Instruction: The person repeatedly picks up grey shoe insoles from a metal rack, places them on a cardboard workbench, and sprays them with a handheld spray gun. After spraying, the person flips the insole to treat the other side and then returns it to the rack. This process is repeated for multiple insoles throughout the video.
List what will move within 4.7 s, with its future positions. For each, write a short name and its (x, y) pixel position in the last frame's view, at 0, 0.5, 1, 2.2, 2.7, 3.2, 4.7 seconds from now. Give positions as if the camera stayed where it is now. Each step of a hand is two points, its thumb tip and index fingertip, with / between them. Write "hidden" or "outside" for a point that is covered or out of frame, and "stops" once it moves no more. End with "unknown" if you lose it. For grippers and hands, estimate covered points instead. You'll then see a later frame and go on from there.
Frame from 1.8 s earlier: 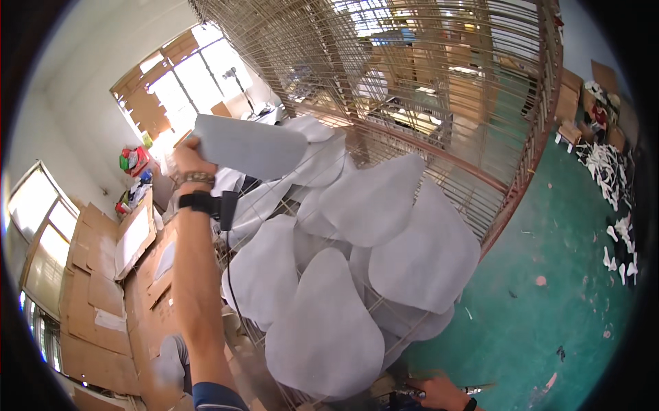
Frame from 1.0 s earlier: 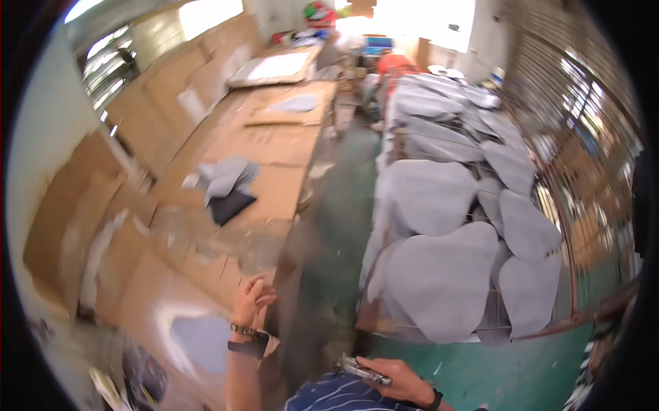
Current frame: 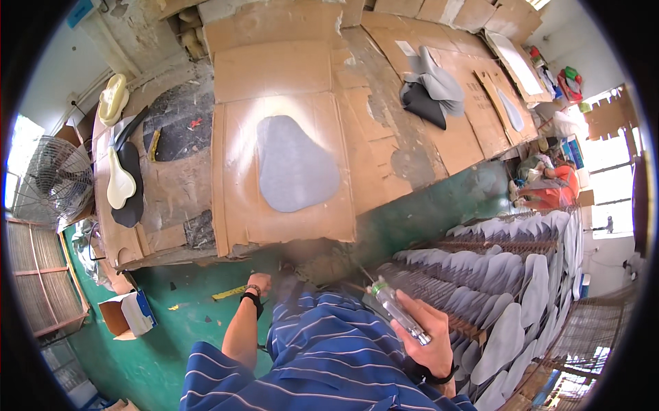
metal spray gun: (396, 310) (423, 316) (394, 295) (427, 311) (426, 313) (403, 320) (412, 363)
grey saddle-shaped fabric piece: (295, 166) (295, 166) (295, 166) (295, 166) (295, 166) (294, 167) (589, 242)
left hand: (269, 277)/(270, 278) (270, 276)/(272, 276) (270, 273)/(271, 272) (273, 275)/(273, 274) (274, 209)/(266, 205) (275, 203)/(266, 190) (612, 240)/(613, 242)
right hand: (396, 321)/(401, 293) (419, 329)/(427, 300) (392, 310)/(398, 279) (419, 326)/(429, 294) (419, 326)/(431, 295) (399, 334)/(410, 299) (402, 371)/(418, 358)

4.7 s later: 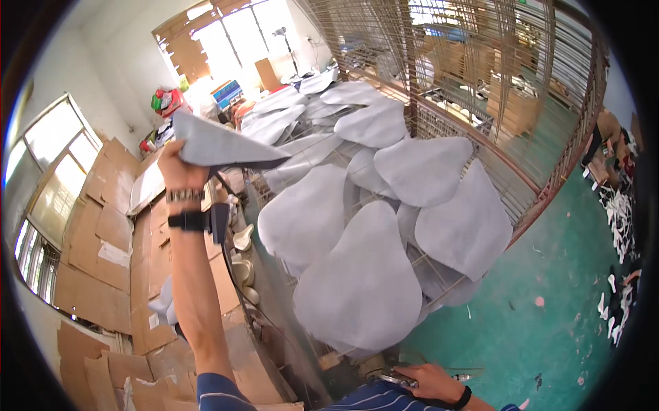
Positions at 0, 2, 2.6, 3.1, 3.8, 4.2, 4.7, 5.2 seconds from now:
metal spray gun: (396, 378) hidden (378, 388) (418, 372) (405, 367) (343, 369) (264, 358) (208, 350)
hinged wire rack shelf: (453, 72) outside (358, 192) (350, 177) (363, 174) (279, 128) stops
right hand: (404, 389)/(393, 369) (415, 365)/(411, 355) (379, 398)/(376, 380) (416, 379)/(415, 368) (406, 374)/(401, 364) (357, 385)/(350, 374) (271, 369)/(263, 351) (223, 360)/(211, 344)

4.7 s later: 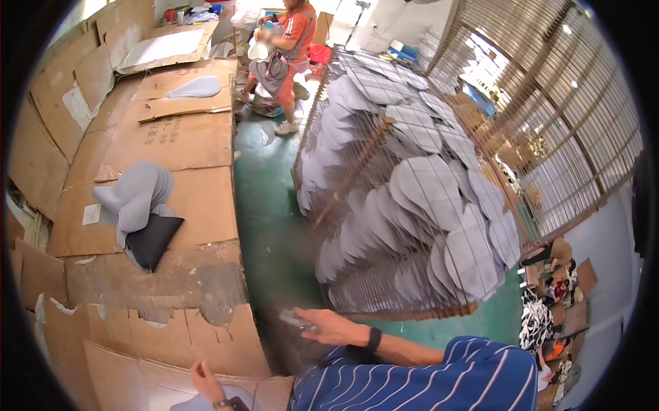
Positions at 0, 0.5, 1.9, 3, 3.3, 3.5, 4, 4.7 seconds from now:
metal spray gun: (299, 321) (180, 287) (192, 305) stops
stack of grey and black fabric pieces: hidden hidden (139, 224) (144, 225) (166, 232) (206, 292) (249, 364) (215, 348)
left hand: (201, 363)/(198, 363) (181, 357)/(189, 360) (177, 357)/(203, 357) (171, 352)/(196, 352) (167, 349)/(191, 351) (166, 352)/(177, 342) (303, 381)/(238, 377) (249, 370)/(226, 367)
right hand: (306, 336)/(296, 311) (200, 308)/(186, 279) (142, 228)/(136, 210) (168, 228)/(158, 220) (184, 227)/(180, 225) (224, 271)/(212, 263) (271, 350)/(256, 339) (203, 341)/(199, 341)

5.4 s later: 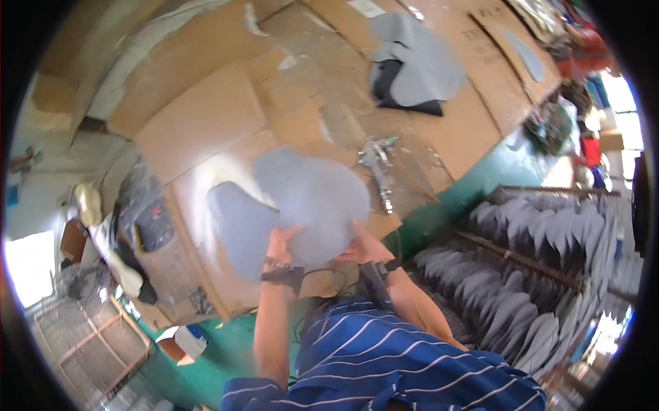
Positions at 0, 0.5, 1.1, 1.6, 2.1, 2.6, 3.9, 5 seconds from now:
metal spray gun: (378, 170) (378, 170) (378, 170) (379, 168) (380, 167) (413, 217) (363, 384) (348, 398)
stack of grey and black fabric pieces: (314, 202) (315, 201) (315, 206) (325, 166) (328, 126) (305, 127) (310, 153) (310, 153)
left hand: (301, 228)/(299, 216) (297, 221)/(302, 213) (307, 237)/(291, 235) (283, 168)/(261, 156) (301, 148)/(282, 149) (282, 165)/(269, 147) (195, 363)/(192, 347) (293, 310)/(291, 309)
right hand: (356, 220)/(339, 236) (357, 217)/(355, 209) (352, 228)/(348, 220) (370, 155)/(361, 143) (371, 187)/(386, 166) (415, 222)/(425, 202) (365, 397)/(359, 376) (348, 406)/(336, 394)

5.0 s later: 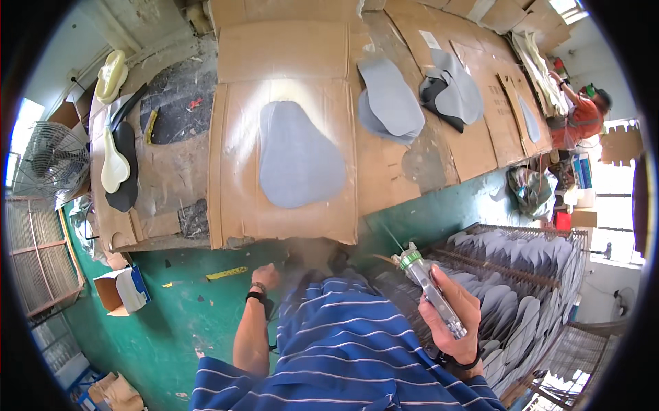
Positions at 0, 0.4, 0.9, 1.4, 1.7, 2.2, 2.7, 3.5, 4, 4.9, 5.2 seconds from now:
metal spray gun: (428, 288) (412, 293) (388, 319) (417, 286) (422, 284) (431, 281) (450, 290) (430, 293) (448, 296) (432, 313) (438, 330)
grey saddle-shaped fabric piece: (299, 157) (299, 157) (299, 157) (299, 157) (299, 157) (299, 157) (299, 157) (299, 157) (300, 157) (309, 157) (349, 124)
left hand: (277, 270)/(273, 270) (271, 258)/(270, 260) (266, 258)/(266, 260) (270, 259)/(270, 260) (275, 260)/(275, 261) (277, 258)/(276, 260) (276, 261)/(276, 263) (275, 244)/(274, 243) (273, 195)/(265, 185) (275, 175)/(269, 163) (319, 116)/(318, 84)
right hand: (418, 311)/(427, 272) (405, 310)/(419, 271) (389, 337)/(394, 299) (407, 298)/(421, 264) (413, 298)/(425, 265) (420, 296)/(433, 261) (442, 305)/(452, 275) (425, 302)/(433, 271) (437, 315)/(445, 284) (411, 327)/(430, 297) (413, 339)/(435, 313)

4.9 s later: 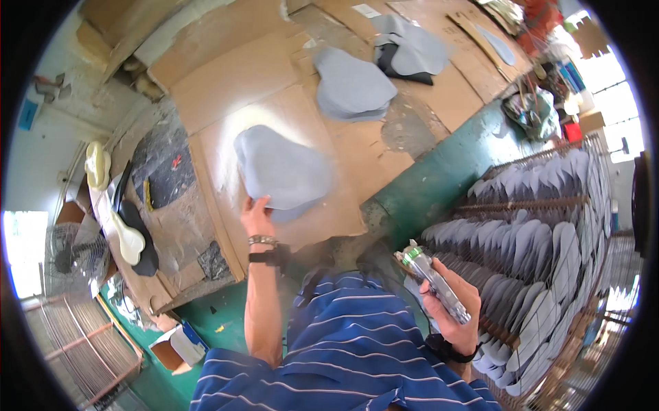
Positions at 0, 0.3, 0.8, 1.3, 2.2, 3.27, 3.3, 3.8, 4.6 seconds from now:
metal spray gun: (433, 281) (445, 293) (452, 272) (479, 274) (458, 304) (413, 305) (412, 303) (438, 291) (411, 271)
grey saddle-shaped fabric piece: (282, 170) (276, 132) (530, 126) (594, 342) hidden hidden hidden hidden hidden
left hand: (264, 197)/(255, 188) (249, 136)/(240, 109) (589, 95)/(580, 82) unknown
right hand: (424, 299)/(433, 263) (435, 311)/(448, 277) (445, 282)/(462, 253) (471, 283)/(484, 264) (455, 301)/(463, 282) (417, 315)/(411, 285) (416, 315)/(409, 284) (437, 305)/(435, 274) (409, 287)/(407, 251)

